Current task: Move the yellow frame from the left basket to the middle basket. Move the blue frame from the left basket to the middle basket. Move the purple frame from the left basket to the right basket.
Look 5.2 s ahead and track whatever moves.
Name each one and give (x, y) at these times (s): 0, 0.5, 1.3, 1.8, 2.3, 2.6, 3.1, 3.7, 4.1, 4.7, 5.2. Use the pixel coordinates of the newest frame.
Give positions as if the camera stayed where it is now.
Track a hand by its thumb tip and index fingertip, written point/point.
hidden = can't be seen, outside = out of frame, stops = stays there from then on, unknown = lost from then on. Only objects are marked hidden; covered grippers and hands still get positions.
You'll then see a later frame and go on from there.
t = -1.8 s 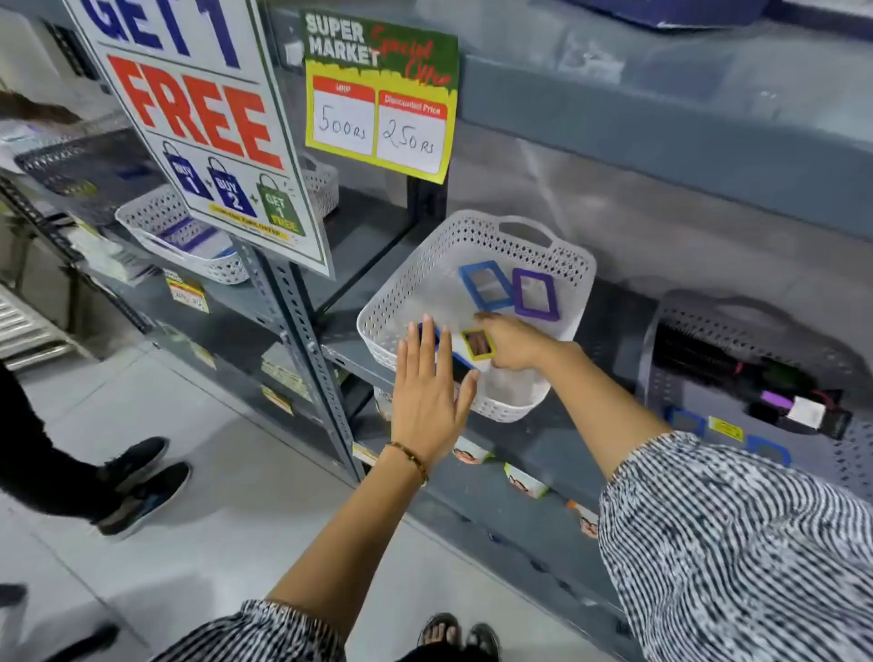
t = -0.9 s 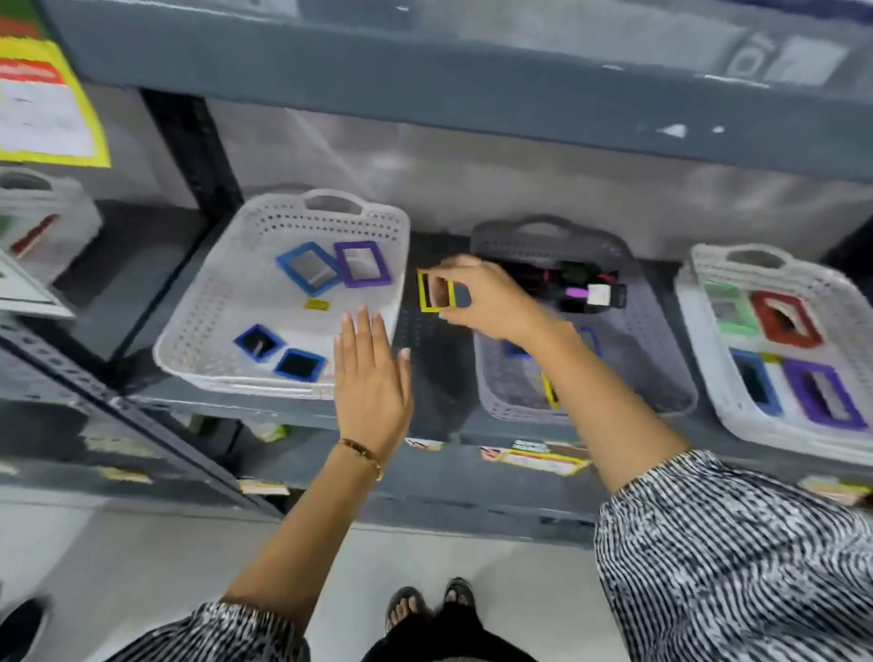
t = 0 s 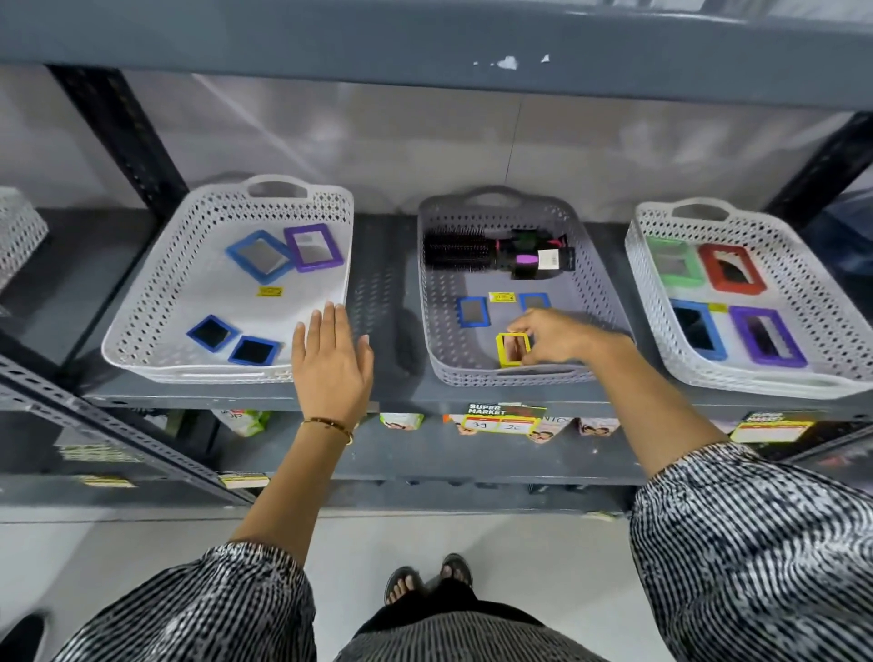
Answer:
small blue frame: (254, 351) (254, 351) (254, 351) (259, 352) (277, 300) (408, 259) (475, 308) stops
left hand: (361, 337)/(335, 309) (362, 337)/(335, 309) (250, 343)/(199, 326) (242, 359)/(190, 340) (263, 332)/(214, 312) (368, 304)/(326, 277) (376, 321)/(342, 297) (362, 308)/(322, 285) (251, 331)/(186, 327) (252, 346)/(195, 333) (255, 349)/(190, 332)
right hand: (523, 365)/(512, 355) (525, 366)/(514, 350) (291, 313)/(283, 278) (273, 358)/(256, 352) (295, 318)/(278, 301) (416, 283)/(408, 246) (492, 320)/(487, 317) (428, 278)/(408, 240) (256, 324)/(223, 283) (246, 343)/(229, 341) (239, 337)/(238, 335)

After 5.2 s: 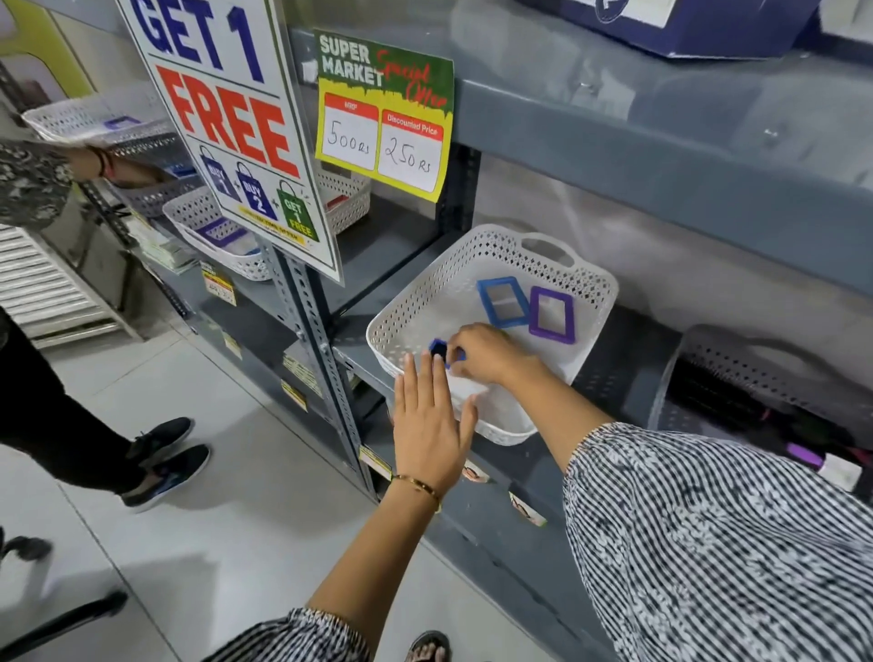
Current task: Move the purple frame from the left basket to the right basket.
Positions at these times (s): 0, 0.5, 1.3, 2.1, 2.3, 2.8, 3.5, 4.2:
small blue frame: (445, 352) (459, 358) (737, 431) (794, 518) stops
large purple frame: (551, 314) (551, 314) (551, 314) (551, 314) (551, 314) (551, 314) (549, 313) (609, 307)
left hand: (471, 393)/(433, 350) (472, 393)/(433, 351) (601, 431)/(583, 376) (587, 437)/(575, 391) (586, 437)/(574, 391) (603, 427)/(583, 376) (544, 396)/(508, 359) (568, 398)/(534, 350)
right hand: (455, 365)/(455, 363) (472, 372)/(459, 359) (744, 464)/(748, 436) (810, 553)/(793, 520) (805, 556)/(792, 513) (803, 497)/(797, 430) (521, 308)/(549, 308) (587, 319)/(645, 293)

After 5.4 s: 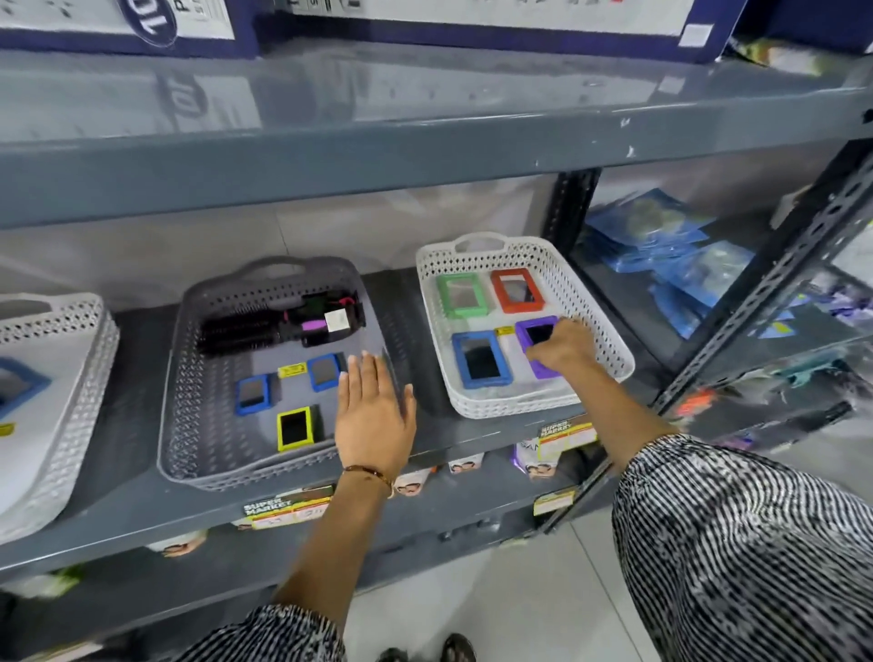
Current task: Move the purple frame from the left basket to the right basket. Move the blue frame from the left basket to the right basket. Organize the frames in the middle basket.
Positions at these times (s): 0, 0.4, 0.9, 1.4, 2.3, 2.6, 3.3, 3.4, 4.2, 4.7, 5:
large blue frame: (11, 386) (11, 386) (11, 386) (11, 386) (82, 314) (300, 276) (478, 350) stops
left hand: (405, 386)/(372, 358) (410, 382)/(372, 354) (189, 390)/(131, 369) outside (9, 427)/outside (245, 377)/(215, 347) (393, 381)/(364, 368) (393, 381)/(365, 369) (467, 372)/(466, 358) (484, 371)/(484, 355) (537, 373)/(532, 350)
right hand: (526, 356)/(548, 342) (522, 354)/(553, 339) (242, 321)/(271, 287) outside (40, 346)/(93, 302) (268, 310)/(318, 274) (455, 361)/(503, 337) (450, 371)/(505, 338) (516, 363)/(523, 358) (533, 341)/(534, 347) (570, 352)/(573, 345)

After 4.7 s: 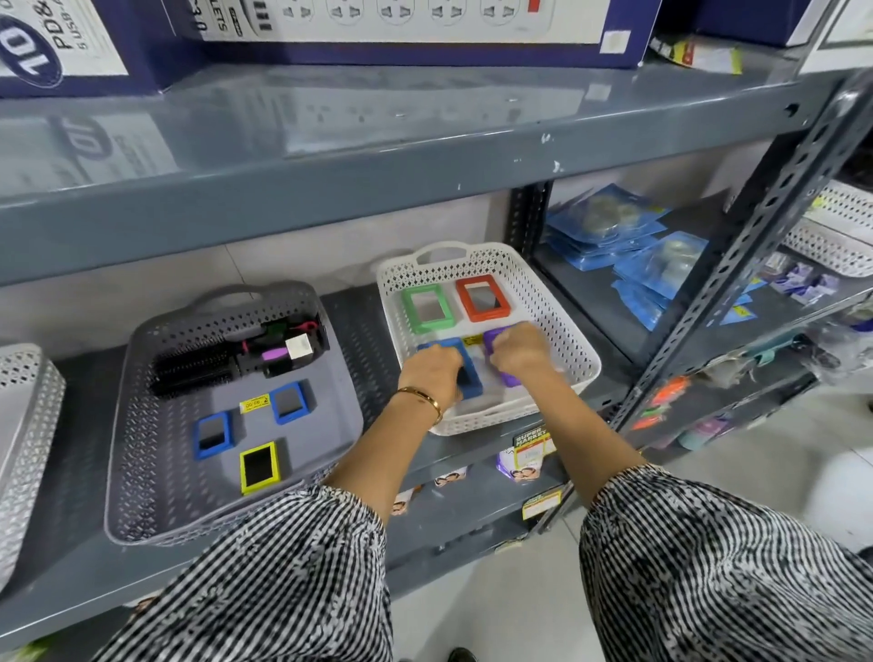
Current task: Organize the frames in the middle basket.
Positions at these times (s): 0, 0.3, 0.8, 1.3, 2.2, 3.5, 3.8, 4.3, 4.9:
left hand: (452, 385)/(451, 369) (506, 382)/(500, 359) (508, 378)/(501, 366) (488, 336)/(468, 313) (222, 462)/(225, 408) (204, 485)/(215, 472) (201, 482)/(210, 468) (204, 458)/(207, 461) (224, 522)/(243, 484)
right hand: (500, 350)/(503, 355) (538, 357)/(541, 350) (542, 358)/(544, 352) (502, 311)/(494, 309) (301, 419)/(276, 374) (272, 478)/(255, 452) (275, 468)/(240, 443) (247, 458)/(241, 406) (331, 482)/(325, 447)

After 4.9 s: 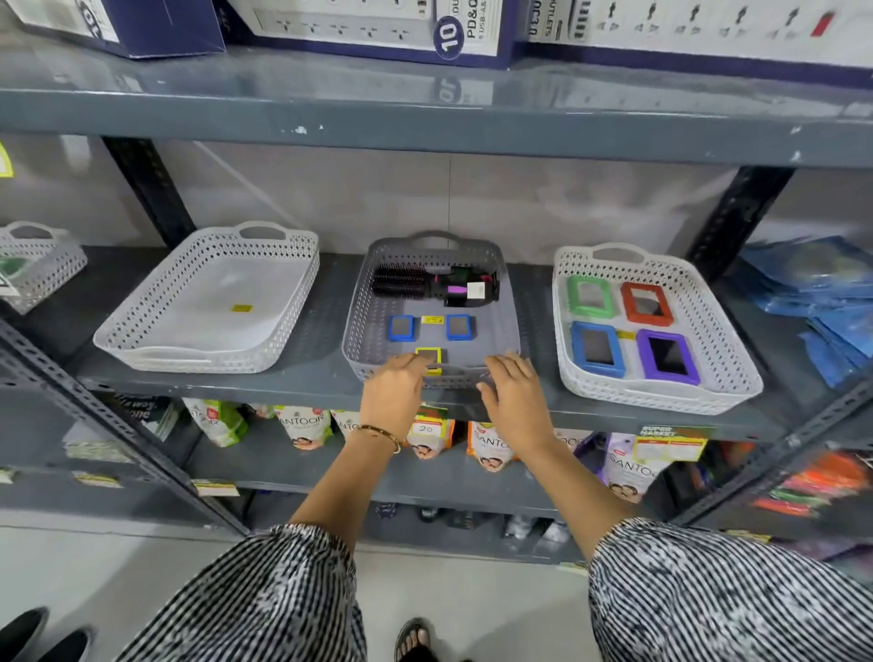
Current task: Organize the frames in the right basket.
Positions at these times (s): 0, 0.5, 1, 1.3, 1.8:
left hand: (413, 373)/(429, 355) (398, 372)/(423, 355) (563, 383)/(577, 339) (585, 393)/(599, 352) (594, 398)/(614, 354)
right hand: (484, 383)/(485, 359) (491, 374)/(483, 352) (621, 392)/(621, 351) (661, 407)/(629, 375) (679, 404)/(644, 377)

